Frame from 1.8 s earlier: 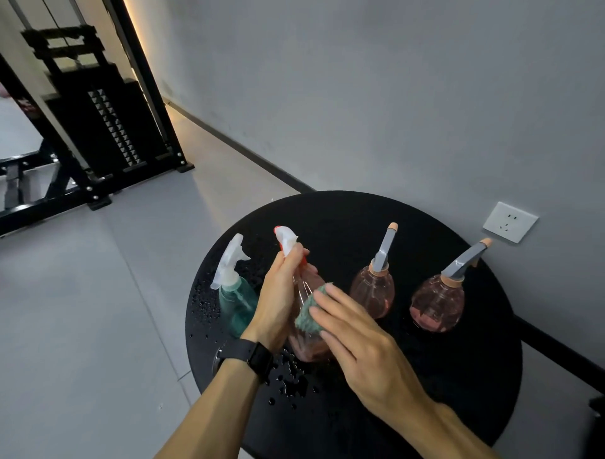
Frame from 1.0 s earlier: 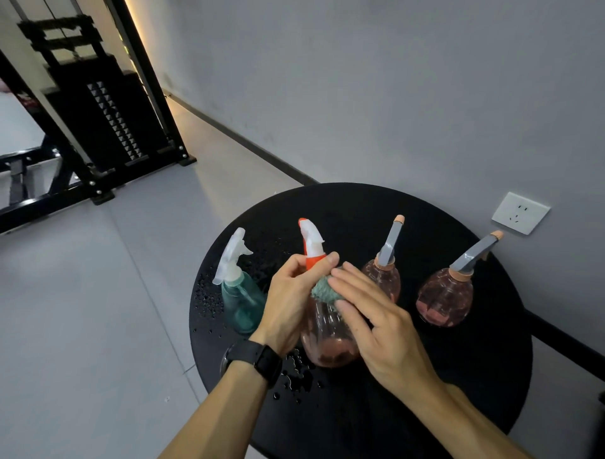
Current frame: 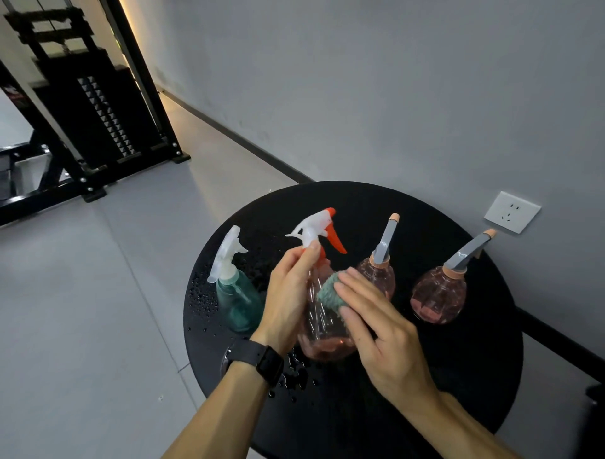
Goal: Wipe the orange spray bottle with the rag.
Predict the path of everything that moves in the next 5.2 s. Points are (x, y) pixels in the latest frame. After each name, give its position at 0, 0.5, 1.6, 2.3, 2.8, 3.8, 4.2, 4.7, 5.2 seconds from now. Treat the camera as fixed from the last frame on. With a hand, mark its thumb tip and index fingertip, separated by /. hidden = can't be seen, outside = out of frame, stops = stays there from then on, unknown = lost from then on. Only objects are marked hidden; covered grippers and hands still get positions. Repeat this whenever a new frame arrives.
clear spray bottle with white and orange trigger: (322, 296) (323, 305) (329, 302) (305, 281) (320, 289) (314, 294) (330, 308) (311, 300) (311, 301)
green rag: (330, 292) (327, 274) (336, 274) (346, 310) (340, 279) (336, 315) (338, 279) (327, 289) (334, 314)
left hand: (320, 241)/(328, 256) (315, 241)/(332, 264) (333, 247)/(343, 265) (292, 227)/(303, 246) (323, 241)/(321, 259) (319, 243)/(333, 277) (339, 257)/(354, 277) (306, 248)/(321, 267) (325, 255)/(321, 269)
right hand: (344, 308)/(339, 276) (337, 286)/(332, 259) (343, 284)/(338, 257) (357, 324)/(352, 291) (347, 291)/(344, 263) (352, 328)/(343, 296) (349, 289)/(342, 262) (339, 302)/(331, 272) (348, 327)/(339, 294)

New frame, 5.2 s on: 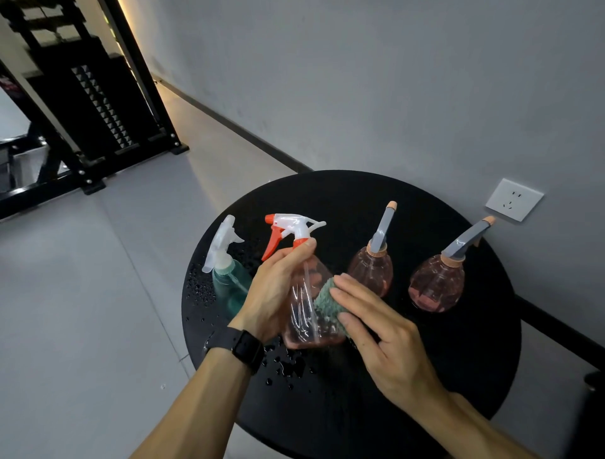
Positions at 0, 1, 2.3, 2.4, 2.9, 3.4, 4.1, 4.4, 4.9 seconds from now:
clear spray bottle with white and orange trigger: (306, 290) (304, 296) (297, 278) (296, 277) (322, 276) (305, 260) (317, 276) (309, 261) (309, 276)
green rag: (328, 303) (321, 314) (332, 301) (338, 298) (350, 250) (316, 266) (336, 255) (317, 287) (353, 285)
left hand: (320, 243)/(316, 258) (311, 236)/(315, 253) (282, 224)/(305, 249) (278, 227)/(309, 252) (310, 240)/(353, 253) (303, 237)/(345, 251) (312, 238)/(353, 250) (301, 232)/(338, 255) (308, 229)/(315, 250)
right hand: (342, 315)/(333, 283) (338, 328)/(327, 295) (346, 316)/(338, 284) (351, 314)/(342, 280) (362, 263)/(363, 233) (331, 288)/(323, 256) (351, 273)/(347, 243) (332, 305)/(321, 277) (368, 297)/(362, 273)

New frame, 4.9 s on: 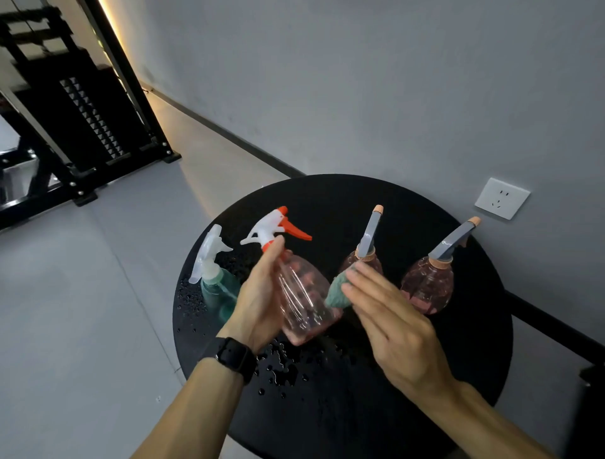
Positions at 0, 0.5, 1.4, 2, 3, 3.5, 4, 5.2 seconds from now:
clear spray bottle with white and orange trigger: (296, 284) (328, 328) (313, 324) (305, 303) (310, 289) (347, 257) (310, 288) (313, 314)
green rag: (338, 292) (322, 263) (340, 246) (347, 259) (346, 252) (310, 276) (344, 254) (331, 267)
left hand: (293, 237)/(302, 257) (349, 286)/(345, 304) (332, 283)/(333, 286) (320, 273)/(316, 258) (321, 294)/(324, 283) (319, 289)/(322, 292) (321, 294)/(324, 269) (319, 263)/(318, 275)
right hand: (355, 303)/(347, 279) (341, 279)/(330, 253) (353, 269)/(348, 242) (360, 280)/(354, 254) (361, 269)/(352, 242) (325, 296)/(312, 267) (359, 270)/(351, 243) (342, 276)/(341, 245)

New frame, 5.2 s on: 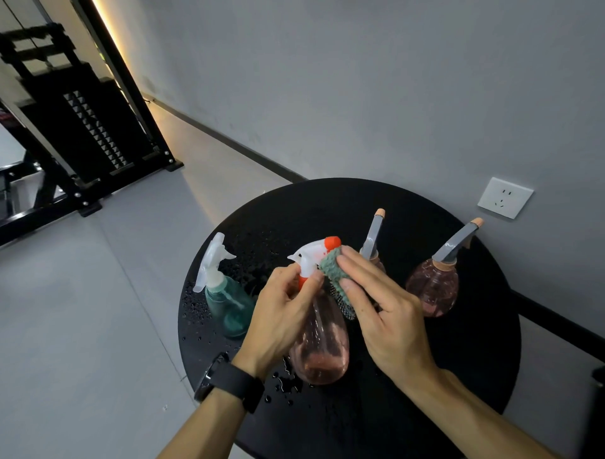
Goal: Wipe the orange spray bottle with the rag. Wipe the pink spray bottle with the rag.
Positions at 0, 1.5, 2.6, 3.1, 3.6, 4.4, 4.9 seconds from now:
clear spray bottle with white and orange trigger: (318, 320) (326, 326) (301, 298) (290, 297) (290, 299) (304, 294) (304, 294)
pink spray bottle with grey and peach trigger: (371, 254) (371, 254) (371, 254) (371, 254) (371, 254) (371, 254) (374, 272)
green rag: (335, 273) (328, 284) (347, 276) (345, 277) (345, 277) (411, 268) (421, 269)
left hand: (323, 269)/(322, 281) (314, 272)/(331, 275) (296, 273)/(286, 251) (289, 271)/(285, 253) (284, 280)/(282, 243) (373, 270)/(378, 231) (388, 262)/(355, 235)
right hand: (346, 281)/(344, 251) (340, 299)/(332, 270) (360, 288)/(352, 261) (358, 288)/(350, 262) (359, 288)/(351, 262) (422, 282)/(416, 255) (436, 283)/(430, 256)

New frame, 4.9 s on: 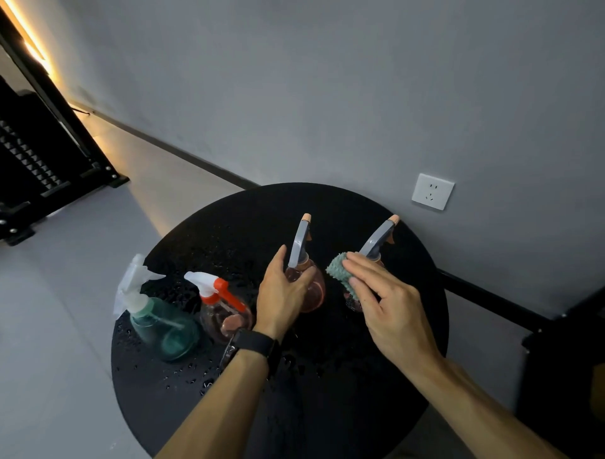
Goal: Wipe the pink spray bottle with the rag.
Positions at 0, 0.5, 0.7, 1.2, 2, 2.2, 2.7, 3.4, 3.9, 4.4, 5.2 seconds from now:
pink spray bottle with grey and peach trigger: (304, 276) (305, 283) (305, 284) (294, 288) (245, 294) (242, 285) (252, 299) (265, 289) (286, 307) (279, 296) (292, 302)
green rag: (340, 270) (337, 273) (336, 273) (351, 250) (253, 301) (264, 321) (255, 297) (295, 318) (307, 295) (304, 294) (312, 289)
left hand: (316, 265)/(286, 241) (312, 270)/(305, 261) (310, 267)/(303, 261) (273, 237)/(277, 246) (228, 226)/(247, 244) (218, 221)/(238, 237) (256, 240)/(256, 259) (246, 232)/(274, 250) (291, 259)/(294, 274) (269, 248)/(287, 261) (297, 271)/(292, 281)
right hand: (355, 282)/(347, 256) (351, 285)/(344, 259) (350, 284)/(342, 259) (356, 251)/(353, 224) (270, 323)/(253, 293) (280, 345)/(264, 316) (274, 312)/(260, 282) (313, 336)/(301, 300) (318, 310)/(312, 277) (316, 306)/(308, 273) (323, 302)/(315, 271)

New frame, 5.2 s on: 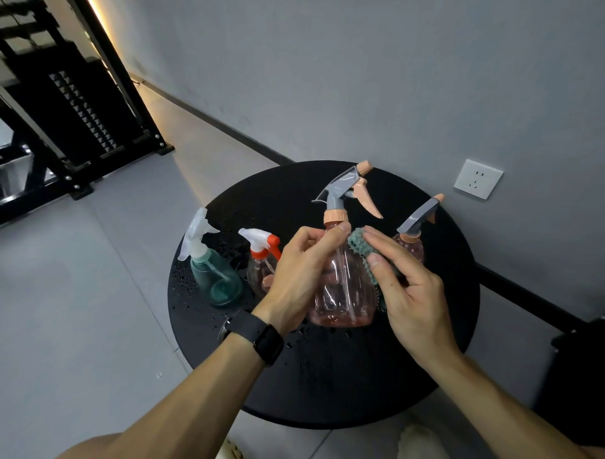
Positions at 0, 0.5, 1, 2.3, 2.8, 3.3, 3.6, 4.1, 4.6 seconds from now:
pink spray bottle with grey and peach trigger: (340, 258) (345, 266) (331, 240) (325, 224) (357, 249) (329, 226) (324, 215) (357, 249) (329, 227)
green rag: (361, 247) (360, 244) (367, 258) (359, 247) (377, 221) (358, 239) (357, 248) (376, 226) (355, 240)
left hand: (350, 229)/(341, 240) (349, 224)/(355, 232) (348, 210)/(334, 231) (337, 201)/(327, 222) (360, 227)/(370, 247) (338, 211)/(324, 217) (331, 201)/(317, 210) (353, 233)/(359, 244) (320, 203)/(348, 214)
right hand: (370, 260)/(366, 231) (367, 256)/(363, 227) (374, 270)/(370, 240) (365, 262)/(365, 229) (386, 234)/(386, 206) (368, 255)/(368, 222) (363, 264)/(367, 232) (385, 238)/(384, 209) (360, 256)/(367, 226)

